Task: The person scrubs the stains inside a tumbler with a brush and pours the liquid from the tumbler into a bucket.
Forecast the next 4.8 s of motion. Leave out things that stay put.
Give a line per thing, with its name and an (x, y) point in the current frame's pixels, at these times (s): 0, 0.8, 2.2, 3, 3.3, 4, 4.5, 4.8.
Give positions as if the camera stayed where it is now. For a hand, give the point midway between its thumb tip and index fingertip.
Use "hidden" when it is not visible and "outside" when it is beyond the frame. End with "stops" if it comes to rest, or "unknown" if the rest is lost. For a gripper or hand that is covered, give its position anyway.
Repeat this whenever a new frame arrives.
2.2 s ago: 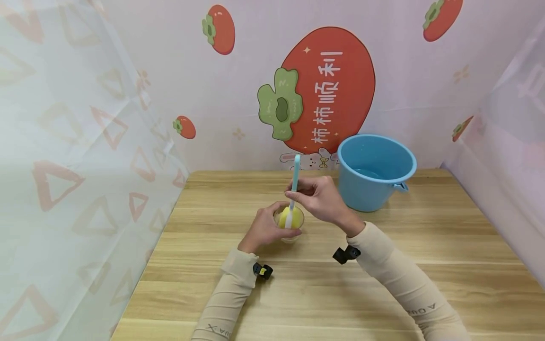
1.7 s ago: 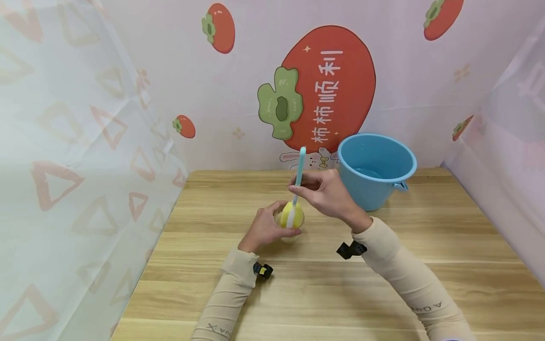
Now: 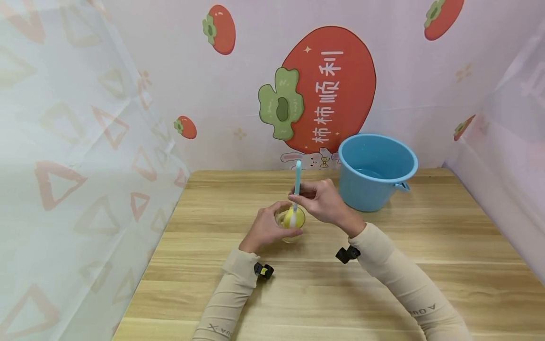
yellow sponge brush with teal handle: (295, 201) (296, 190) (282, 197) (297, 190) (285, 194) (297, 195) (290, 188) (282, 198)
right hand: (286, 198) (285, 185) (270, 194) (286, 184) (274, 189) (286, 191) (279, 183) (271, 194)

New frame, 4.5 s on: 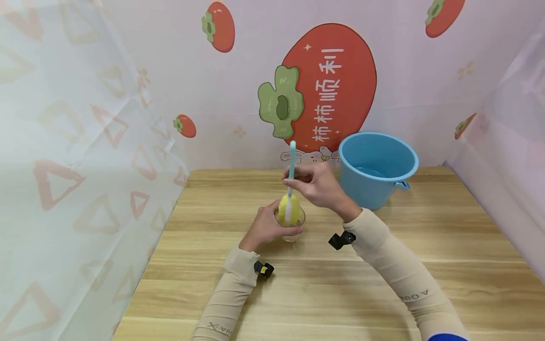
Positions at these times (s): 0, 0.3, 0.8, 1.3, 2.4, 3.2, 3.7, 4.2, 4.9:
yellow sponge brush with teal handle: (290, 188) (283, 197) (297, 194) (290, 185) (299, 183) (291, 199) (298, 187) (282, 193) (296, 191)
right hand: (280, 182) (271, 193) (286, 191) (280, 181) (288, 177) (281, 197) (287, 181) (270, 191) (286, 186)

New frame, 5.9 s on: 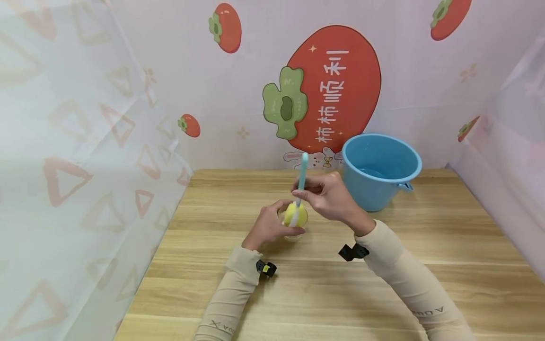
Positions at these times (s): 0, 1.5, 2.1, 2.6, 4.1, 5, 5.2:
right hand: (289, 193) (289, 181) (279, 196) (296, 183) (289, 179) (289, 197) (294, 189)

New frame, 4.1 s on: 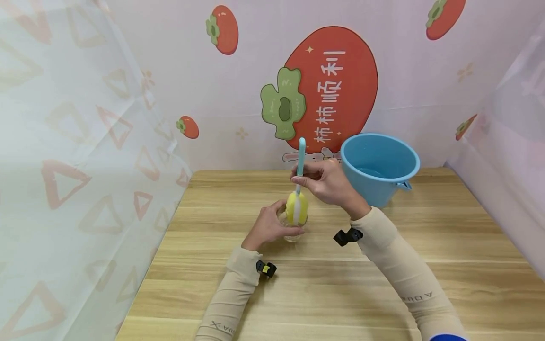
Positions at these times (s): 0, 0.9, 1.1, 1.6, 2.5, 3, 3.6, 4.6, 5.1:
yellow sponge brush with teal handle: (299, 186) (299, 199) (303, 193) (289, 189) (304, 194) (305, 179) (313, 152) (317, 214) (320, 230)
right hand: (287, 179) (287, 196) (292, 189) (277, 184) (295, 191) (295, 173) (303, 145) (311, 221) (315, 243)

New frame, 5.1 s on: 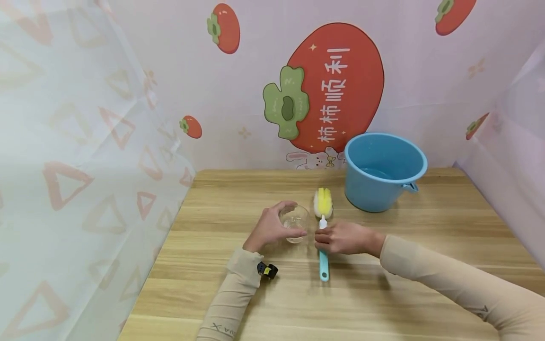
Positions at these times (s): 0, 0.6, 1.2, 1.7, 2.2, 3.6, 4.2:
clear glass tumbler: (295, 224) (296, 224) (295, 224) (296, 225) (295, 225) (299, 192) (318, 158)
left hand: (298, 219) (298, 220) (298, 220) (298, 220) (297, 221) (303, 187) (322, 150)
right hand: (318, 245) (319, 251) (358, 160) (418, 129) (409, 151) (414, 156) (413, 156)

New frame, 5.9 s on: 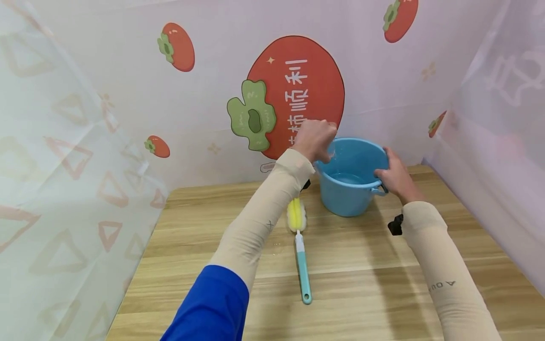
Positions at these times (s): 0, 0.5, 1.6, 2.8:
clear glass tumbler: (322, 146) (325, 144) (319, 140) (272, 193)
left hand: (329, 146) (331, 144) (333, 135) (273, 191)

